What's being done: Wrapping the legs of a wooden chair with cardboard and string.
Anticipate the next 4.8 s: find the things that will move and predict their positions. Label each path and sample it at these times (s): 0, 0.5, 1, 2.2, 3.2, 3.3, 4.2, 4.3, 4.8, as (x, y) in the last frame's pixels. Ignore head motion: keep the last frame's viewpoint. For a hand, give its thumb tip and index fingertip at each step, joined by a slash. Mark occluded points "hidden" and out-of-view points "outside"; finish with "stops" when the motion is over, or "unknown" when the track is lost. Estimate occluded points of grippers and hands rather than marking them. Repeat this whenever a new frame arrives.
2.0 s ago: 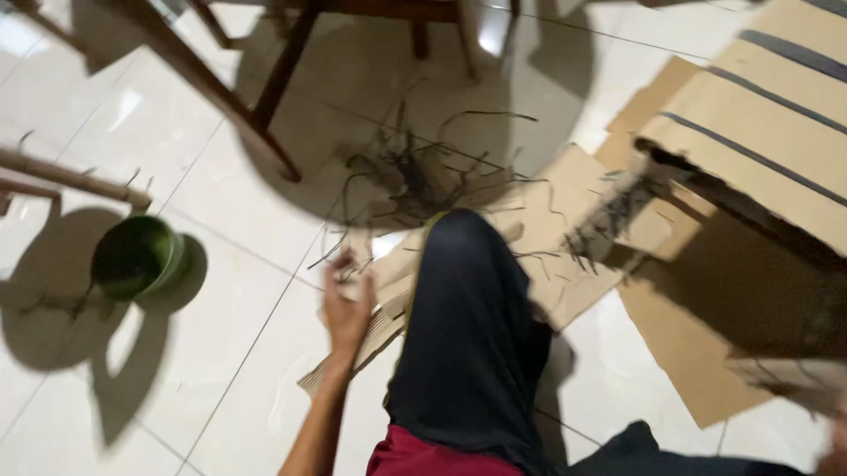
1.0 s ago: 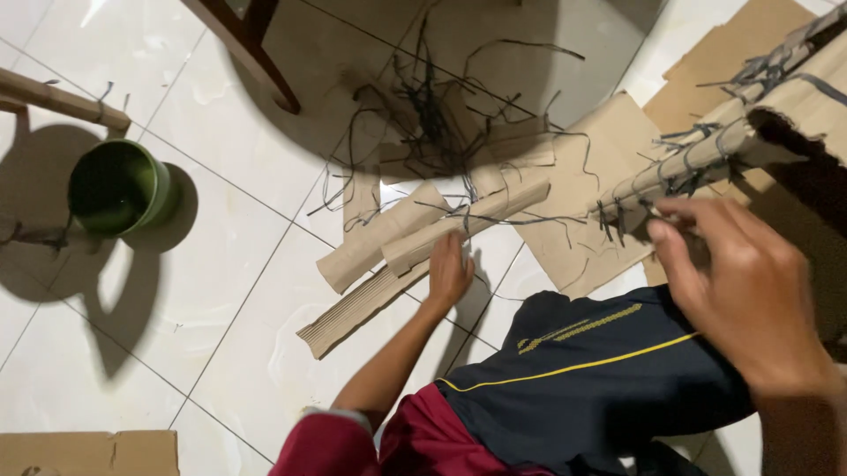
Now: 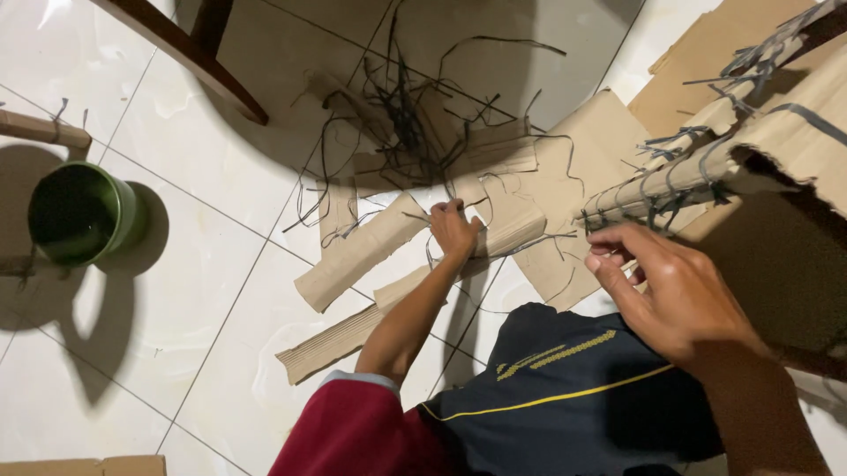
ribbed cardboard strip: (443, 139) (459, 148) (445, 189) (591, 204) (590, 230) (585, 224) (644, 276) (645, 272) (631, 299)
long curved cardboard sheet: (360, 251) (360, 251) (360, 251) (360, 251) (416, 217) (412, 216) (517, 245) (522, 242) (489, 164)
short cardboard piece: (337, 209) (337, 209) (337, 209) (391, 181) (396, 235) (393, 235) (445, 284) (454, 296) (453, 292)
left hand: (475, 220)/(460, 203) (498, 194)/(453, 183) (446, 244)/(439, 247) (394, 216)/(369, 217) (391, 253)/(365, 218) (384, 254)/(364, 254) (417, 317)/(407, 279) (434, 329)/(429, 280) (457, 359)/(461, 308)
right hand: (597, 264)/(596, 245) (588, 262)/(592, 246) (590, 272)/(597, 255) (620, 208)/(616, 205) (615, 215)/(619, 209) (614, 216)/(619, 213) (633, 196)/(631, 176) (632, 187)/(632, 168) (639, 173)/(625, 162)

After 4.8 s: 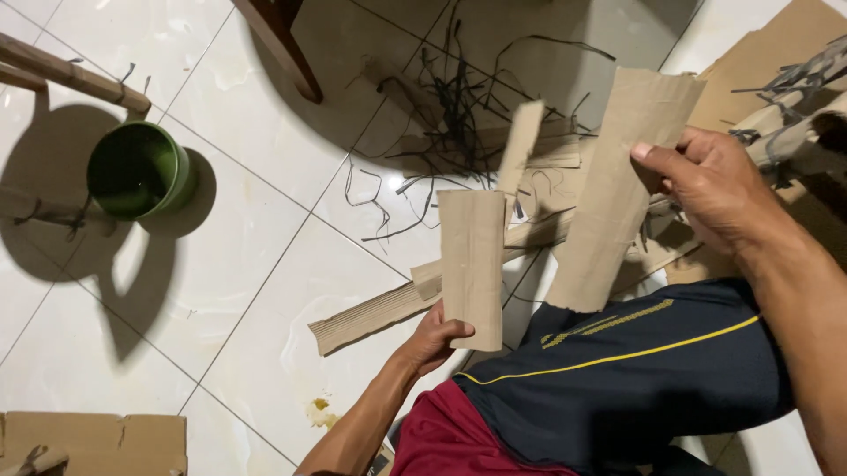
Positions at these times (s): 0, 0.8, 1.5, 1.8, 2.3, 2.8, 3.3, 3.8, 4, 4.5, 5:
ribbed cardboard strip: (618, 188) (612, 170) (555, 201) (542, 196) (472, 185) (432, 174) outside (416, 31) (451, 26) (680, 283) hidden
long curved cardboard sheet: (516, 165) (541, 179) (492, 239) (483, 240) (425, 233) (394, 213) (368, 88) outside outside hidden hidden
short cardboard piece: (472, 268) (483, 301) hidden hidden hidden hidden hidden hidden hidden hidden hidden
left hand: (468, 334)/(476, 294) (470, 353)/(464, 303) (468, 242)/(483, 230) (517, 280)/(500, 259) (483, 275)/(466, 254) (450, 235)/(432, 215) (467, 124)/(396, 94) (488, 164)/(439, 117) (504, 159)/(458, 107) (742, 467)/(655, 334) unknown
right hand: (641, 160)/(631, 156) (640, 138)/(637, 113) (574, 132)/(576, 110) (559, 134)/(571, 117) (492, 193)/(502, 164) (459, 250)/(480, 166) outside outside outside outside unknown

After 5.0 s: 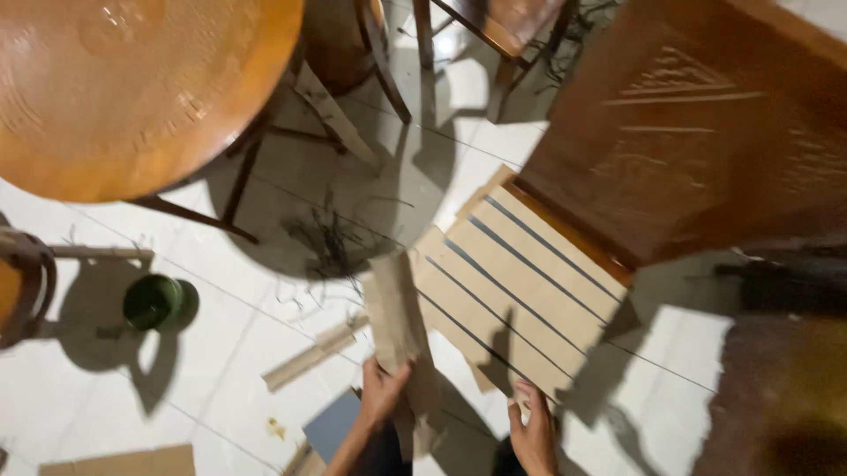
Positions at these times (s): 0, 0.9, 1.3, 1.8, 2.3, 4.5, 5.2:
ribbed cardboard strip: (401, 331) (449, 217) (627, 79) outside (817, 96) outside outside
long curved cardboard sheet: (403, 314) (432, 187) outside outside hidden outside (754, 43)
left hand: (412, 362)/(398, 351) (476, 239)/(453, 244) (723, 89)/(664, 124) outside outside/(823, 112) outside outside/(736, 23)
right hand: (512, 404)/(518, 385) (780, 331)/(769, 316) outside outside outside unknown

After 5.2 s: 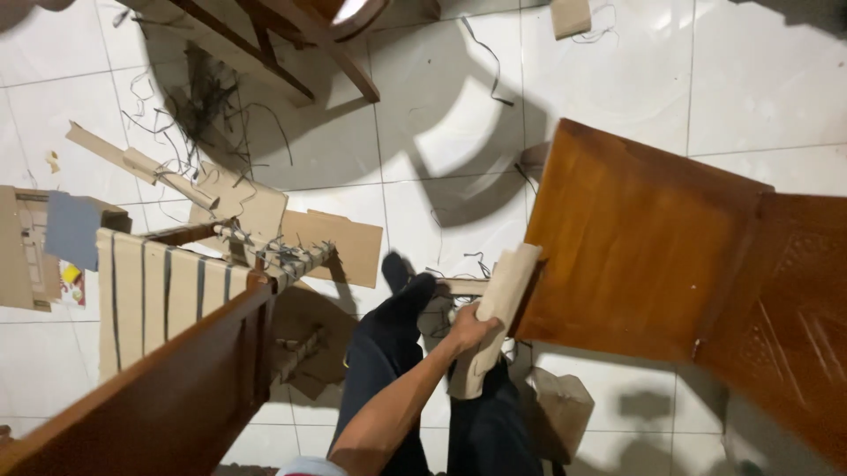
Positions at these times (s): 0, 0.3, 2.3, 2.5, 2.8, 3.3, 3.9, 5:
ribbed cardboard strip: (506, 307) (452, 273) hidden (439, 257) stops
long curved cardboard sheet: (482, 324) (435, 289) hidden (424, 284) stops
bundle of black strings: (201, 103) (201, 103) (214, 183) (213, 187) (263, 211) (344, 230) (366, 232) (366, 232)
wide black string: (492, 63) (492, 63) (492, 63) (492, 63) (492, 63) (492, 63) (492, 63) (438, 151)
left hand: (503, 323)/(493, 311) (443, 294)/(442, 283) (246, 170)/(211, 171) (242, 179)/(223, 183) (318, 219)/(306, 213) (395, 213)/(388, 199) (375, 175)/(363, 172) (388, 178)/(378, 179)

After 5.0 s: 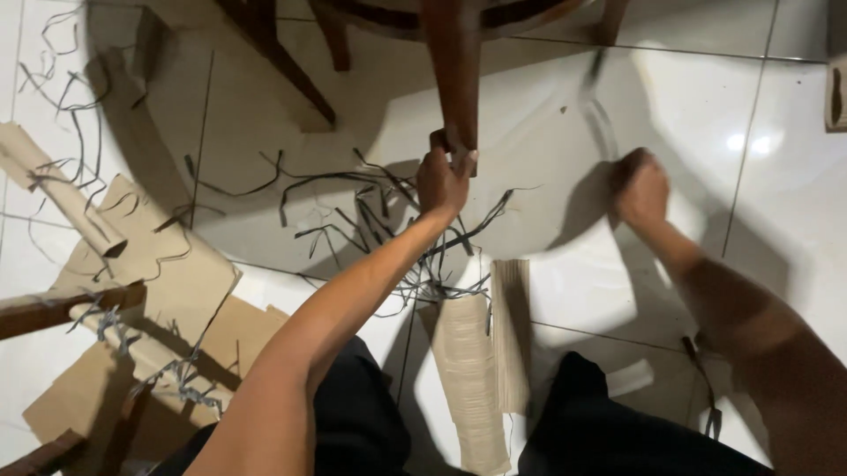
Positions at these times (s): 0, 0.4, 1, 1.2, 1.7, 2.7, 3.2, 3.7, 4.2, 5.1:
ribbed cardboard strip: (512, 333) (512, 333) (523, 322) (521, 317) (531, 330) stops
long curved cardboard sheet: (472, 381) (472, 381) (472, 381) (478, 351) (487, 286) (493, 92) (466, 104) (505, 60) (494, 79) (535, 71)
bundle of black strings: (404, 245) (404, 245) (405, 230) (409, 234) (409, 234) (409, 234) (400, 246) (439, 263) stops
wide black string: (605, 132) (536, 163) (579, 178) stops
left hand: (478, 153)/(451, 150) (468, 201)/(455, 189) (462, 218)/(453, 212) (483, 287)/(475, 276) (484, 227)/(486, 223) (450, 178)/(445, 137) (464, 219)/(457, 199) (524, 80)/(479, 38) (512, 99)/(481, 65) (533, 74)/(539, 72)
right hand: (621, 170)/(628, 172) (556, 193)/(566, 188) (515, 256)/(524, 243) (513, 273)/(519, 263) (509, 264)/(506, 253) (544, 104)/(530, 88) (510, 101)/(512, 94) (526, 79)/(533, 66) (542, 163)/(549, 172) (449, 259)/(450, 237)

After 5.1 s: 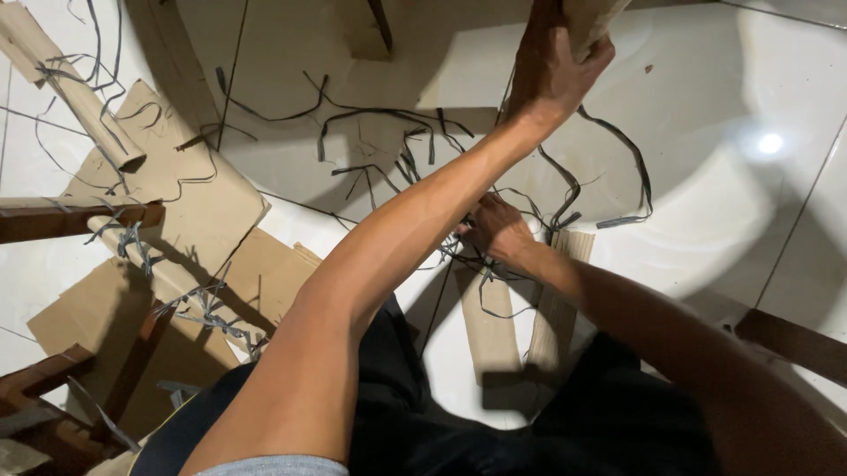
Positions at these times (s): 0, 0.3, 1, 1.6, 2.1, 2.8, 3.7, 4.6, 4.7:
long curved cardboard sheet: (589, 26) (588, 39) (546, 95) (544, 106) (516, 91) (516, 91) (516, 91) (555, 51) (545, 76)
thin black string: hidden hidden hidden hidden (519, 166) (514, 177) (535, 106) (521, 70) (518, 61)
left hand: (577, 35)/(582, 34) (606, 42)/(586, 21) (578, 43)/(563, 37) (606, 27)/(586, 50) (564, 99)/outside (268, 104)/(244, 122) (511, 200)/(527, 178) (532, 65)/(504, 23) (517, 57)/(508, 28)
right hand: (460, 229)/(464, 206) (479, 202)/(474, 198) (546, 177)/(538, 179) (477, 237)/(468, 220) (503, 154)/(503, 143) (491, 175)/(491, 170) (567, 105)/(541, 125) (536, 43)/outside (537, 36)/(555, 12)

